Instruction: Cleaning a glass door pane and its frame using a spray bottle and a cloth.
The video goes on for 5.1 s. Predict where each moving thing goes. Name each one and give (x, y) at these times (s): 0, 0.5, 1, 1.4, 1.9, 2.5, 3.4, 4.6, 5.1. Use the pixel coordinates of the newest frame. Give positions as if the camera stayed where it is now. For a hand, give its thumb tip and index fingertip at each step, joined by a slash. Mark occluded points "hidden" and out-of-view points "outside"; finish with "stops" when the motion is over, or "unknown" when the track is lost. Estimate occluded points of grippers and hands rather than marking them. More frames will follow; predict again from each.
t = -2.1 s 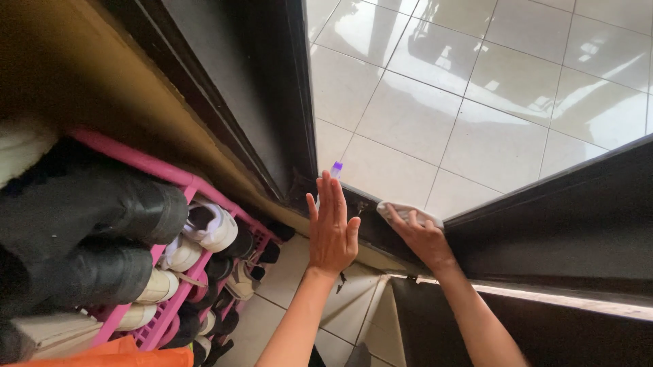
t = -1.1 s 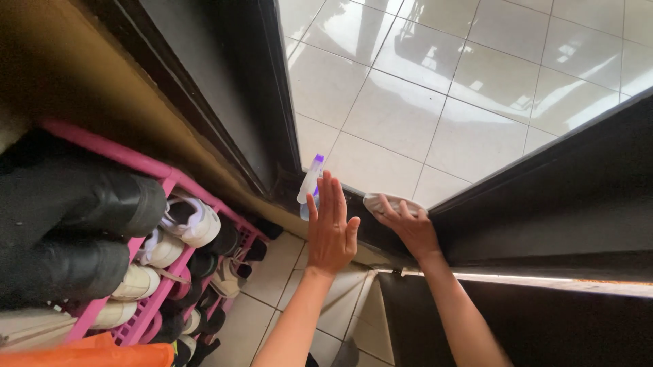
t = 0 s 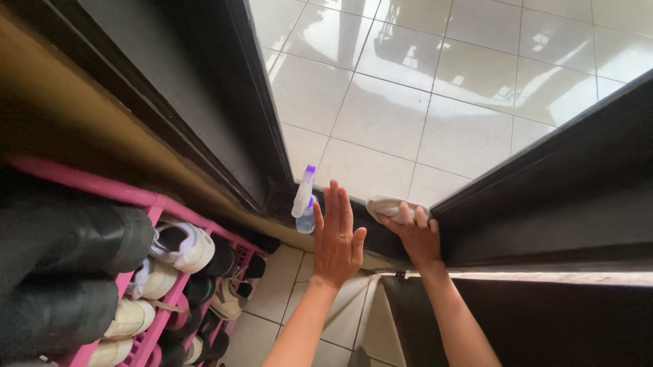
white cloth: (394, 209) (411, 195) (413, 202) (481, 134) (390, 205) (462, 113) (395, 154) (349, 165) (330, 175)
clear spray bottle with purple nozzle: (305, 201) (305, 201) (305, 201) (305, 201) (305, 201) (305, 201) (305, 201) (282, 193) (266, 191)
left hand: (362, 226)/(338, 188) (362, 229)/(338, 190) (357, 229)/(333, 190) (350, 229)/(325, 188) (344, 234)/(318, 195) (338, 232)/(309, 192) (319, 229)/(291, 195) (290, 202)/(282, 192) (277, 200)/(268, 188)
right hand: (400, 217)/(380, 211) (414, 208)/(399, 199) (419, 216)/(401, 203) (465, 162)/(469, 138) (398, 217)/(373, 205) (443, 137)/(450, 116) (389, 164)/(379, 151) (350, 174)/(332, 167) (327, 180)/(303, 167)

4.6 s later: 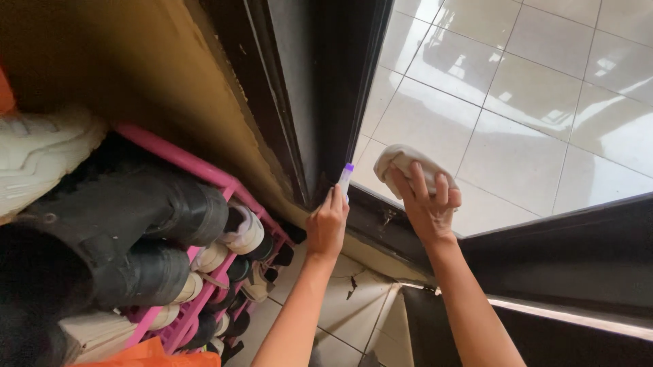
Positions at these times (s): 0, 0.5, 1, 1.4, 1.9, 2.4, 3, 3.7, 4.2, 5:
white cloth: (412, 171) (391, 178) (382, 194) (384, 186) (378, 197) (387, 177) (376, 195) (398, 220) (396, 227) (433, 238)
clear spray bottle with purple nozzle: (344, 187) (329, 182) (326, 185) (327, 185) (329, 186) (337, 200) stops
left hand: (344, 196)/(337, 185) (332, 191)/(325, 179) (331, 196)/(321, 190) (330, 194)/(321, 185) (333, 199)/(314, 181) (337, 209)/(320, 174) (344, 214)/(325, 175) (360, 230)/(342, 192) (374, 236)/(360, 198) (388, 239)/(375, 200)
right hand: (410, 180)/(395, 169) (385, 181)/(365, 165) (376, 203)/(354, 186) (378, 190)/(364, 179) (373, 206)/(353, 184) (378, 180)/(365, 166) (373, 207)/(354, 185) (407, 236)/(389, 218) (410, 250)/(393, 222) (436, 251)/(425, 231)

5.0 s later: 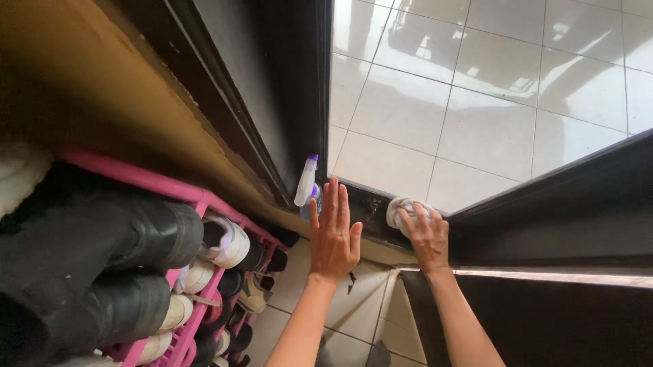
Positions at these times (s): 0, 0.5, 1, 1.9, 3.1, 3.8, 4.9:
white cloth: (410, 214) (447, 170) (388, 201) (399, 161) (374, 187) (432, 109) (431, 181)
left hand: (359, 221)/(339, 185) (353, 219)/(330, 182) (344, 224)/(319, 186) (334, 225)/(310, 187) (337, 225)/(314, 186) (325, 226)/(300, 187) (354, 226)/(333, 189)
right hand: (415, 226)/(401, 208) (421, 173)/(422, 167) (385, 212)/(361, 199) (373, 167)/(356, 164) (355, 194)/(331, 181) (403, 127)/(395, 117) (417, 187)/(406, 179)

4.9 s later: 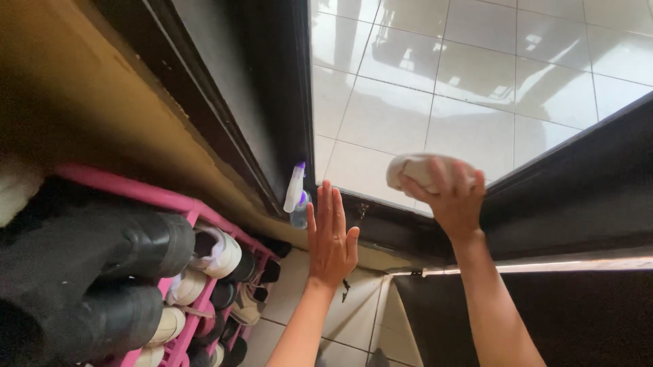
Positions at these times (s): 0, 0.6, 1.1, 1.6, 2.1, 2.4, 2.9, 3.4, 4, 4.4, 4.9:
white cloth: (428, 175) (419, 194) (379, 221) (400, 227) (374, 224) (417, 235) (405, 233) (411, 243) (403, 241) (388, 227) (413, 233)
left hand: (355, 224)/(332, 189) (368, 223)/(348, 188) (368, 229)/(350, 195) (366, 230)/(350, 198) (371, 231)/(355, 199) (372, 231)/(356, 199) (376, 231)/(361, 199) (382, 232)/(366, 198) (382, 230)/(366, 197) (378, 229)/(363, 196) (372, 230)/(356, 198)
right hand: (415, 183)/(404, 175) (416, 198)/(405, 194) (382, 235)/(369, 213) (400, 243)/(395, 222) (367, 243)/(367, 215) (404, 249)/(416, 228) (407, 248)/(412, 230) (419, 238)/(425, 234) (409, 236)/(417, 232) (386, 234)/(401, 225) (406, 248)/(417, 227)

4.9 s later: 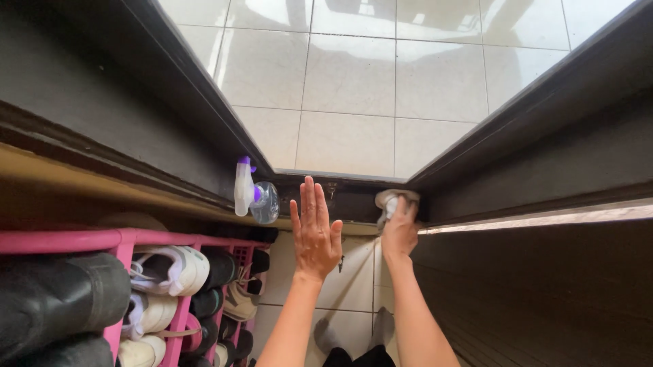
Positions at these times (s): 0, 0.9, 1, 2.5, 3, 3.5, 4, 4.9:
white cloth: (395, 204) (345, 201) (345, 206) (357, 205) (382, 208) (337, 211) (329, 218) (299, 197)
left hand: (337, 218)/(314, 186) (337, 220)/(314, 188) (338, 221)/(315, 189) (333, 226)/(309, 195) (330, 227)/(305, 195) (312, 234)/(284, 205) (293, 233)/(261, 210) (277, 206)/(242, 198)
right hand: (390, 220)/(398, 197) (345, 226)/(338, 203) (344, 227)/(338, 208) (367, 222)/(359, 200) (384, 223)/(383, 206) (350, 226)/(341, 210) (343, 234)/(331, 210) (315, 210)/(292, 192)

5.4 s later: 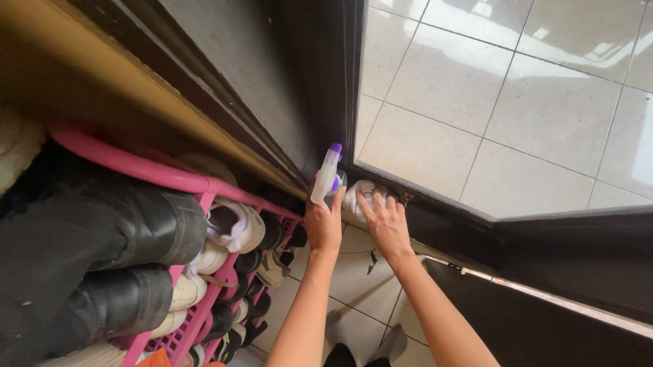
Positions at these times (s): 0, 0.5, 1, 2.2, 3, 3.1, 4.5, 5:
white cloth: (363, 199) (348, 190) (347, 192) (375, 217) (378, 218) (371, 216) (393, 228) (398, 230)
clear spray bottle with purple nozzle: (330, 179) (304, 202) (293, 213) (309, 200) (339, 180) stops
left hand: (342, 188)/(318, 173) (320, 213)/(300, 204) (311, 222)/(290, 214) (324, 211)/(303, 203) (349, 191)/(332, 172) (350, 189)/(331, 170) (381, 226)/(376, 191) (382, 232)/(377, 195)
right hand: (375, 214)/(358, 190) (358, 208)/(346, 184) (358, 209)/(340, 188) (376, 235)/(357, 220) (378, 236)/(360, 219) (370, 232)/(353, 215) (400, 248)/(382, 232) (403, 250)/(383, 230)

